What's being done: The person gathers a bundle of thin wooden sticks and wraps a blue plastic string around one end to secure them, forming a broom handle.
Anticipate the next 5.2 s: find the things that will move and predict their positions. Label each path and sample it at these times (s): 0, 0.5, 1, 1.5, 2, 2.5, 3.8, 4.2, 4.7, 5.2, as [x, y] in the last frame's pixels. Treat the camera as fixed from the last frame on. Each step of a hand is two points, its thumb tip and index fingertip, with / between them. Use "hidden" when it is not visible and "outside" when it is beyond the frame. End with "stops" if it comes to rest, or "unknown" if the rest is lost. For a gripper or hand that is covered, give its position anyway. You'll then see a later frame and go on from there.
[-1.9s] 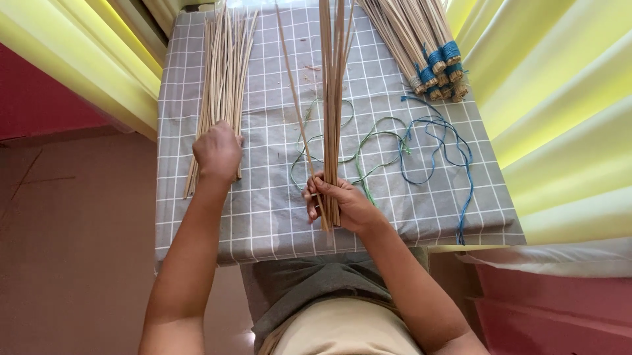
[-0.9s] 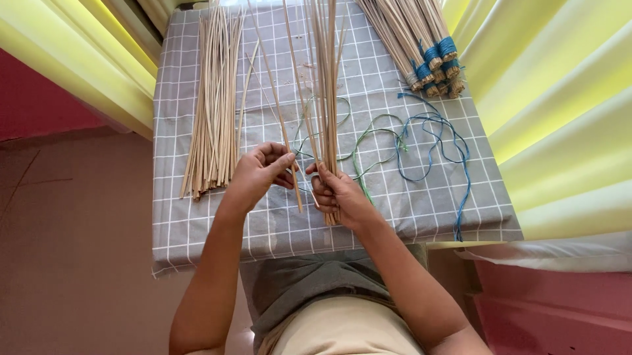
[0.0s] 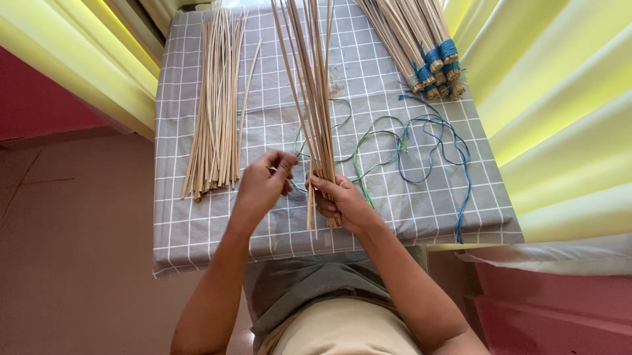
bundle of thin wooden sticks: [318, 110] [323, 114] [332, 112] [324, 114] [338, 112] [327, 112] [334, 115] stops
thin wooden stick: hidden hidden [271, 109] [303, 109] hidden hidden hidden hidden hidden hidden
few thin wooden sticks: hidden hidden hidden hidden hidden hidden hidden hidden [187, 88] [282, 108]
left hand: [291, 158]/[294, 167] [241, 145]/[229, 146] [281, 154]/[279, 153] [257, 141]/[249, 143] [243, 139]/[239, 149] [314, 168]/[315, 166] [215, 126]/[203, 132] [202, 127]/[200, 133] [191, 107]/[192, 108] [273, 130]/[296, 145]
right hand: [312, 178]/[313, 183] [314, 178]/[309, 180] [324, 167]/[312, 169] [316, 171]/[313, 183] [324, 169]/[315, 173] [321, 171]/[319, 183] [321, 171]/[316, 182] [321, 171]/[316, 183] [324, 169]/[318, 176] [326, 170]/[315, 178]

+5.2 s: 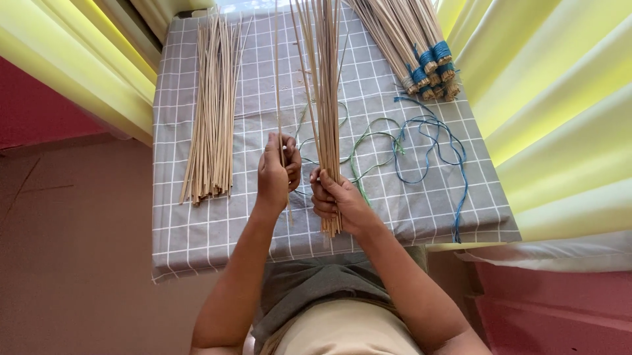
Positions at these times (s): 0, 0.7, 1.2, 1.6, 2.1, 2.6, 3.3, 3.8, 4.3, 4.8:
few thin wooden sticks: [278, 110] [308, 117] [304, 113] [296, 113] [296, 114] [296, 111] [296, 110] [298, 111] hidden hidden
few thin wooden sticks: hidden hidden hidden hidden hidden hidden hidden [211, 96] [283, 118] [295, 119]
left hand: [270, 132]/[293, 146] [316, 151]/[310, 140] [233, 128]/[231, 130] [208, 132]/[200, 135] [184, 115]/[181, 118] [190, 120]/[187, 124] [217, 122]/[212, 128] [213, 103]/[218, 127] [284, 122]/[300, 147] [303, 127]/[318, 148]
right hand: [324, 170]/[312, 179] [315, 175]/[326, 190] [317, 173]/[316, 190] [318, 174]/[314, 187] [318, 174]/[314, 186] [318, 173]/[314, 186] [318, 174]/[314, 187] [320, 172]/[315, 184] [320, 169]/[304, 177] [309, 178]/[311, 194]

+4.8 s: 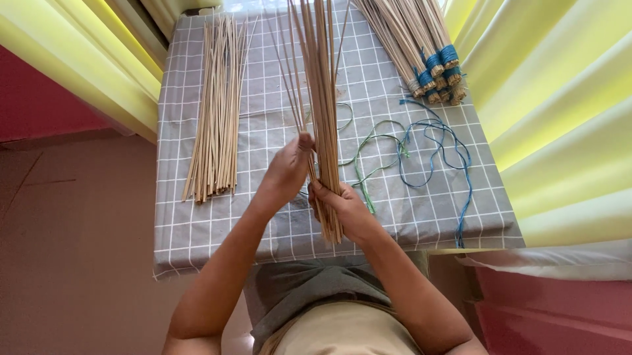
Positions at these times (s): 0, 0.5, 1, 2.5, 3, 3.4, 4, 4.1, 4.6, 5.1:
bundle of thin wooden sticks: [324, 118] [336, 118] [335, 119] [334, 120] [335, 120] [335, 120] [337, 121] [336, 119] [335, 119] [321, 123]
thin wooden stick: hidden hidden hidden hidden hidden hidden hidden hidden [217, 109] [300, 125]
left hand: [310, 129]/[323, 149] [225, 130]/[209, 124] [214, 123]/[208, 123] [223, 119]/[216, 121] [222, 122]/[214, 122] [222, 122]/[211, 122] [207, 108]/[205, 112] [206, 110]/[204, 114] [219, 115]/[215, 115] [311, 144]/[305, 140]

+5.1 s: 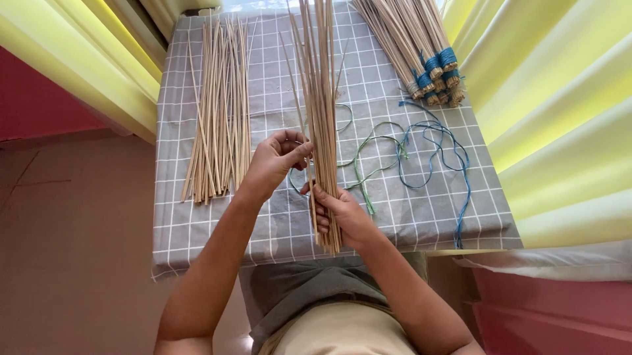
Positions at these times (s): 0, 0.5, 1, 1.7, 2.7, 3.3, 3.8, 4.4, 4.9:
bundle of thin wooden sticks: [322, 124] [338, 121] [339, 122] [330, 122] [335, 123] [336, 124] [337, 125] [338, 124] [346, 123]
thin wooden stick: [196, 97] [196, 98] [216, 100] hidden hidden hidden hidden hidden hidden
thin wooden stick: hidden hidden hidden hidden hidden [241, 115] [241, 115] [243, 102] [278, 109]
left hand: [312, 146]/[306, 141] [203, 127]/[191, 135] [227, 119]/[223, 122] [254, 145]/[241, 132] [240, 135]/[234, 131] [233, 132]/[231, 129] [240, 126]/[228, 128] [249, 127]/[232, 130] [275, 128]/[280, 126]
right hand: [314, 185]/[305, 193] [324, 182]/[316, 186] [326, 175]/[312, 180] [316, 179]/[313, 189] [322, 183]/[317, 190] [323, 183]/[317, 189] [323, 183]/[317, 190] [323, 184]/[318, 191] [327, 181]/[320, 184]

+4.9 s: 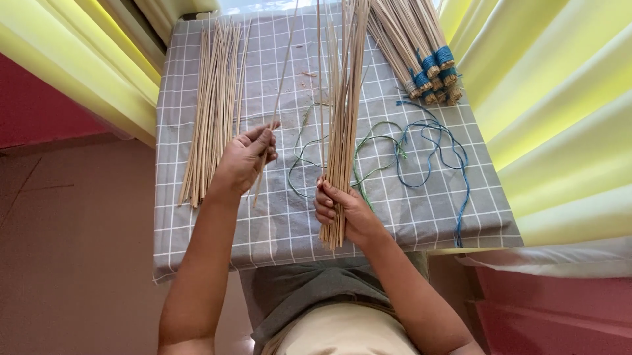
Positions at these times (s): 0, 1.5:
bundle of thin wooden sticks: [344, 123] [327, 124]
thin wooden stick: [275, 110] [304, 113]
left hand: [272, 129]/[278, 127] [242, 141]/[236, 144]

